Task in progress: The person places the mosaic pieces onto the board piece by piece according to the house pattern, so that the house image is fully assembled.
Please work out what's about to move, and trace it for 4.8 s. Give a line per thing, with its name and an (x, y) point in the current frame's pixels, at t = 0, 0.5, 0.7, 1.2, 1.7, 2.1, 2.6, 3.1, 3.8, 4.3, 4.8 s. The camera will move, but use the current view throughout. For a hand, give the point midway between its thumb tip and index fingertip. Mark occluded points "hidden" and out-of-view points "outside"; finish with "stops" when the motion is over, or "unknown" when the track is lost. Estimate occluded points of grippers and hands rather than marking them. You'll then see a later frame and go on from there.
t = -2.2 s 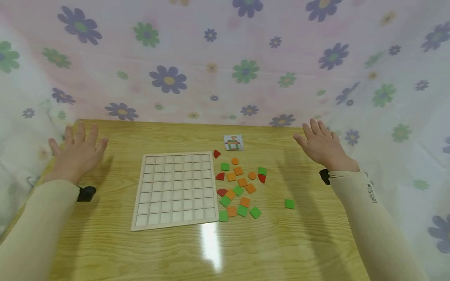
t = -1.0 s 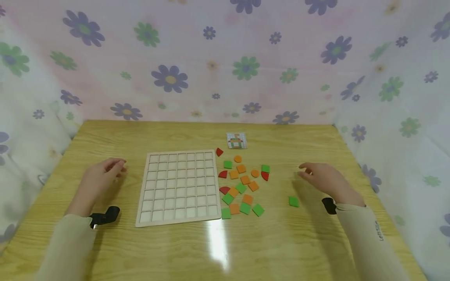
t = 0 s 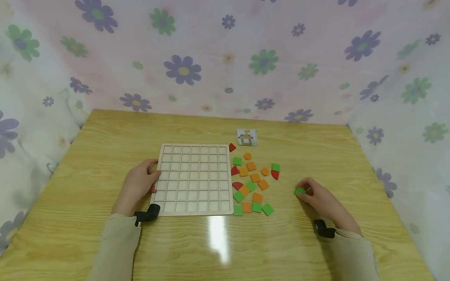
green square tile: (300, 191) (299, 176) (298, 172) (263, 164) (229, 174) (209, 178) (185, 191) (174, 198) (171, 205) stops
right hand: (301, 191) (304, 171) (304, 166) (267, 159) (231, 171) (210, 177) (187, 188) (176, 196) (175, 203) (175, 204) (186, 196)

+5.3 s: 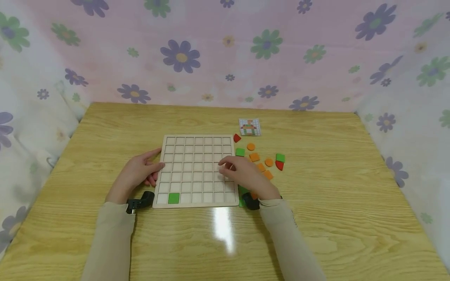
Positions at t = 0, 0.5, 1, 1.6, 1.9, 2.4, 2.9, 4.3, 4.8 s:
green square tile: (281, 158) hidden hidden (281, 158) (280, 159) (278, 160) (271, 157) (204, 167) (185, 179)
right hand: (222, 170) (254, 156) (279, 155) (283, 159) (284, 160) (281, 160) (274, 154) (209, 165) (191, 177)

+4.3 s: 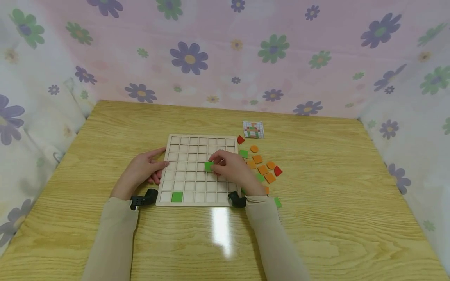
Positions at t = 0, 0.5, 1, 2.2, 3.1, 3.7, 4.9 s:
green square tile: (209, 167) (190, 178) (181, 183) stops
right hand: (214, 165) (196, 176) (187, 181) (182, 184) (182, 186) (197, 189) (240, 183)

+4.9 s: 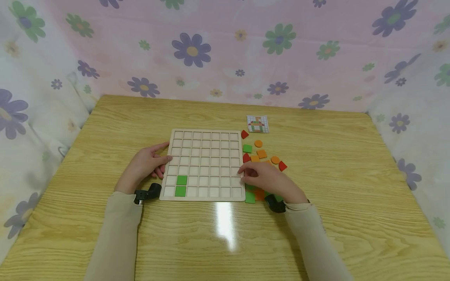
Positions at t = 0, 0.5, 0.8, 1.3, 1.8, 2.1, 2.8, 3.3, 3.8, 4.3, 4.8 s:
green square tile: (250, 186) (250, 186) (250, 184) (252, 182) (249, 180) (247, 176) (225, 171) (207, 170) (194, 171) (188, 170) (184, 170)
right hand: (244, 179) (255, 183) (254, 185) (256, 184) (253, 181) (250, 176) (227, 171) (210, 169) (197, 169) (192, 168) (188, 168)

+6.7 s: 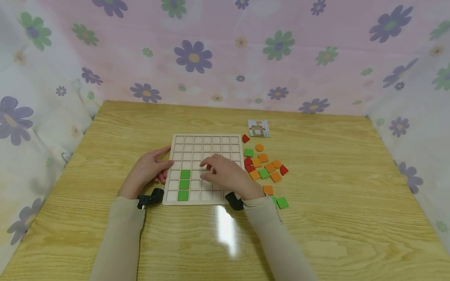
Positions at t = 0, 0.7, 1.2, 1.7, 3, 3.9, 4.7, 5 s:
orange square tile: (263, 158) (263, 158) (263, 158) (263, 158) (264, 156) (247, 157) (231, 164) (219, 170)
right hand: (204, 174) (229, 163) (249, 152) (262, 154) (267, 154) (250, 156) (233, 162) (222, 168)

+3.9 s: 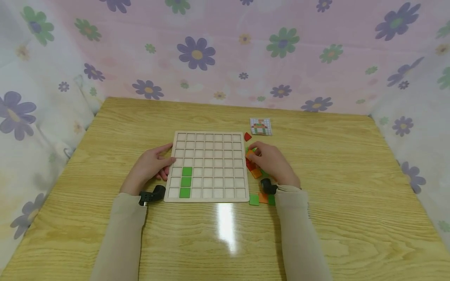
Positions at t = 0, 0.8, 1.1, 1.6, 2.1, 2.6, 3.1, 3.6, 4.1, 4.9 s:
orange square tile: (250, 155) (233, 162) (222, 168) (206, 179) (202, 184) (198, 187) (196, 191) stops
right hand: (252, 154) (236, 161) (225, 166) (209, 180) (204, 184) (199, 186) (198, 190) (198, 190) (203, 185) (229, 175)

